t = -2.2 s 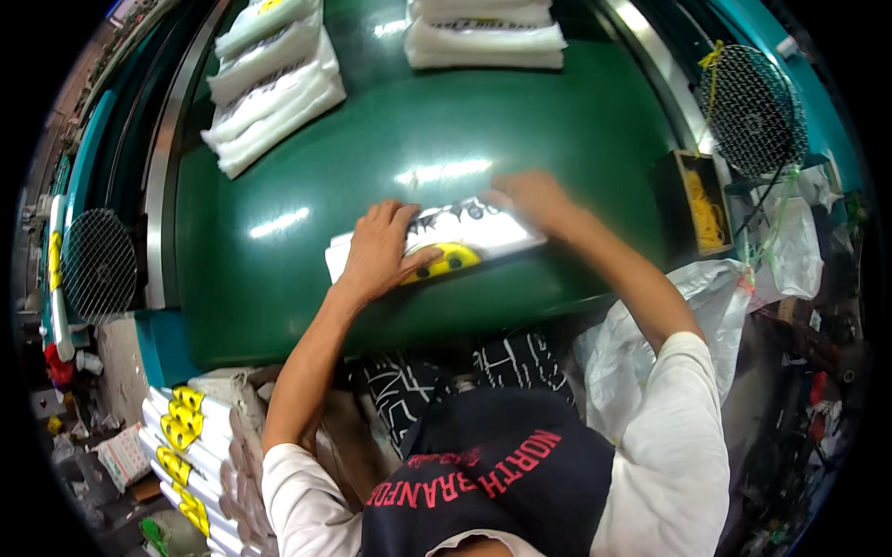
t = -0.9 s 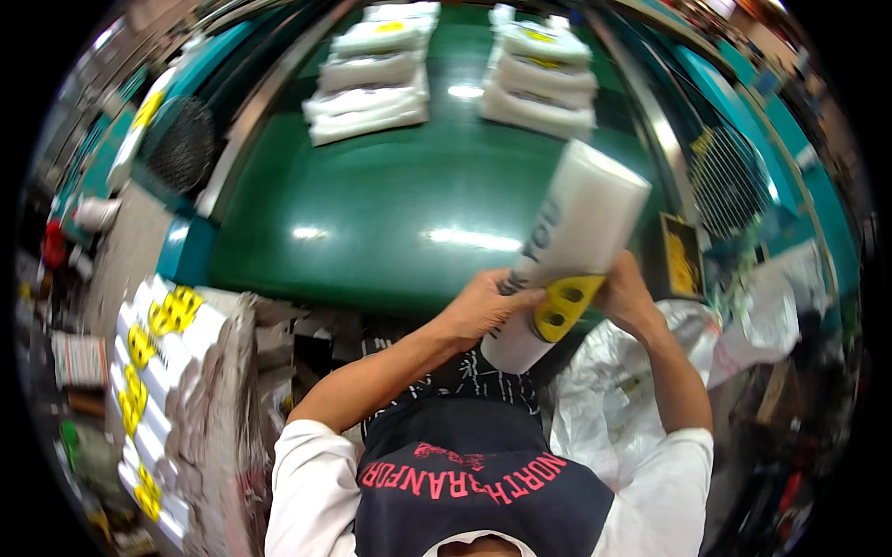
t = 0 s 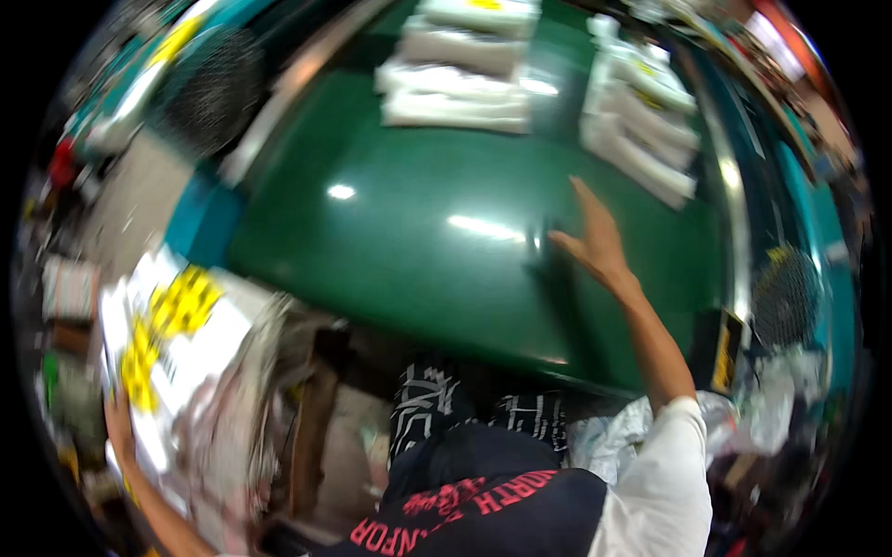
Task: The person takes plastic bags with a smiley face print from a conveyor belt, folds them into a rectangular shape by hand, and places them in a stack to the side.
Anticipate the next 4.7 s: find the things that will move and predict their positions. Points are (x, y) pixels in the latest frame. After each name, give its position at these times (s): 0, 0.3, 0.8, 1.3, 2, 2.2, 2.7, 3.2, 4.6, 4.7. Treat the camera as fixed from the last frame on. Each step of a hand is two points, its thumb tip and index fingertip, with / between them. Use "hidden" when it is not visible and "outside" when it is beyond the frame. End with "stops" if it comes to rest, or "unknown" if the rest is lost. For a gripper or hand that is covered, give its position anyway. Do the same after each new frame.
bundle of white smiley plastic bags: (637, 164) (641, 166) (606, 250) (578, 320) (550, 252) (549, 250) (552, 257) (557, 254) (555, 314) (546, 313)
left hand: (112, 372)/(103, 366) (207, 291)/(184, 266) (473, 337)/(485, 267) (489, 334)/(514, 324) (489, 236)/(469, 207) (474, 300)/(459, 235) (474, 305)/(472, 266) (541, 298)/(539, 280) (532, 338)/(561, 294) (514, 351)/(551, 300)
right hand: (560, 238)/(578, 181) (637, 186)/(645, 164) (579, 331)/(579, 309) (606, 380)/(611, 356) (613, 309)/(612, 283) (587, 335)/(606, 291) (582, 334)/(614, 296) (584, 311)/(575, 301) (605, 324)/(610, 294) (580, 350)/(593, 299)

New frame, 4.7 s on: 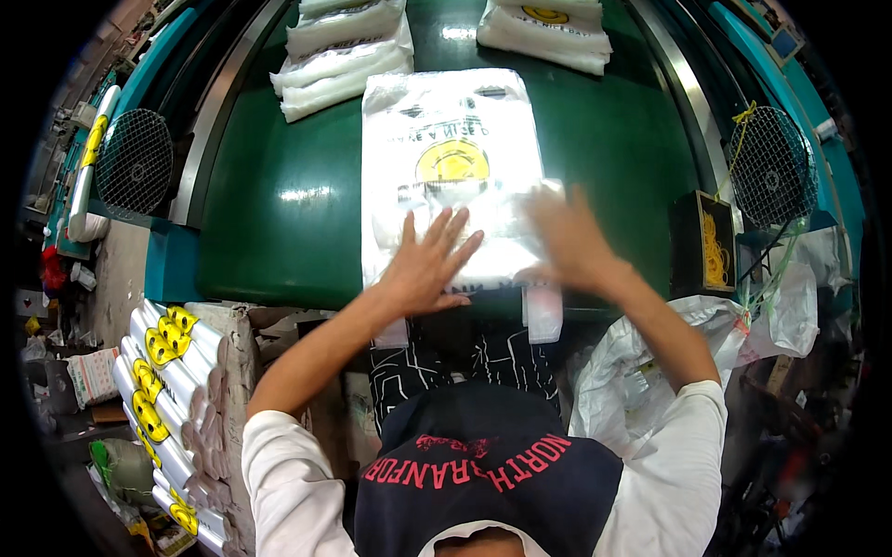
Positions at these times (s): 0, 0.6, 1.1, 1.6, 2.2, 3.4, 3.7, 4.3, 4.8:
bundle of white smiley plastic bags: (471, 240) (483, 214) (482, 236) (520, 242) (581, 255) (158, 467) hidden hidden hidden
bundle of white smiley plastic bags: (452, 156) (452, 156) (452, 156) (452, 156) (452, 156) (466, 186) (456, 182) (462, 192) (456, 187)
left hand: (460, 290)/(477, 225) (459, 214)/(444, 181) (480, 229)/(455, 235) (490, 270)/(511, 246) (555, 292)/(552, 283) (138, 441)/(123, 441) (323, 262)/(312, 234) (428, 256)/(432, 244) (461, 278)/(464, 233)
right hand: (533, 270)/(528, 212) (555, 186)/(566, 185) (699, 246)/(704, 245) (723, 238)/(723, 234) (601, 269)/(592, 252) (502, 269)/(494, 247) (484, 253)/(475, 229) (574, 287)/(557, 266) (502, 243)/(511, 225)

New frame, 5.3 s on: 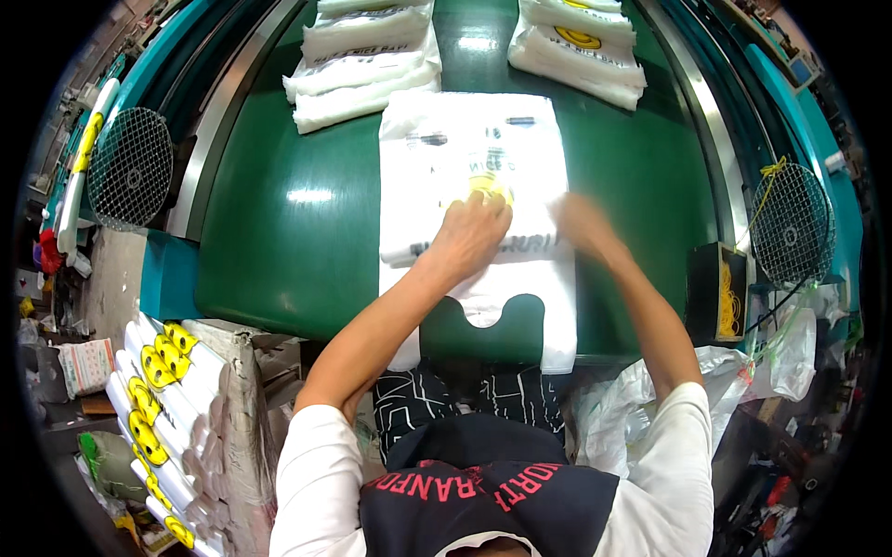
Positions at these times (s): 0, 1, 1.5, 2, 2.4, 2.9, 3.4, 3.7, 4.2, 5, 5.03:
bundle of white smiley plastic bags: (481, 202) (497, 276) (512, 247) (555, 314) (636, 356) (351, 444) (159, 497) hidden hidden hidden hidden
bundle of white smiley plastic bags: (484, 285) (484, 285) (484, 285) (484, 285) (484, 285) (484, 285) (484, 285) (484, 285) (471, 210) (475, 180) (476, 186)
left hand: (488, 242)/(502, 218) (446, 305)/(453, 271) (483, 249)/(467, 214) (524, 298)/(515, 292) (591, 354)/(576, 327) (352, 421)/(342, 398) (141, 469)/(129, 473) (366, 364)/(371, 321) (451, 279)/(452, 253) (491, 248)/(503, 221) (494, 261)/(505, 232)
right hand: (543, 201)/(563, 219) (544, 303)/(552, 273) (719, 245)/(721, 244) (739, 279)/(739, 273) (642, 328)/(638, 308) (552, 454)/(491, 408) (557, 314)/(559, 249) (588, 350)/(599, 294) (556, 289)/(551, 276) (554, 205)/(575, 220) (560, 207)/(579, 224)

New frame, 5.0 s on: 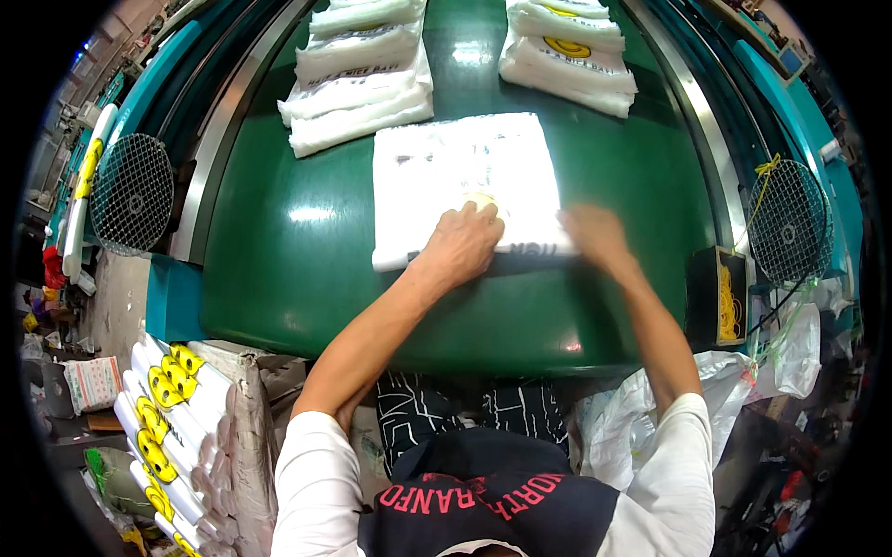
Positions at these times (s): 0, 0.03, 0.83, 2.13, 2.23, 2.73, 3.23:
bundle of white smiley plastic bags: (471, 195) (472, 201) (492, 298) (535, 312) (569, 309) (404, 405) (162, 511)
left hand: (488, 263)/(499, 235) (492, 275)/(502, 246) (476, 361)/(492, 304) (524, 357)/(532, 331) (548, 352)/(551, 330) (369, 438)/(364, 418) (152, 501)/(141, 501)
right hand: (549, 216)/(571, 230) (556, 218)/(576, 234) (532, 349)/(523, 290) (722, 279)/(727, 271) (667, 310)/(672, 298) (606, 394)/(555, 336) (398, 200)/(367, 144)

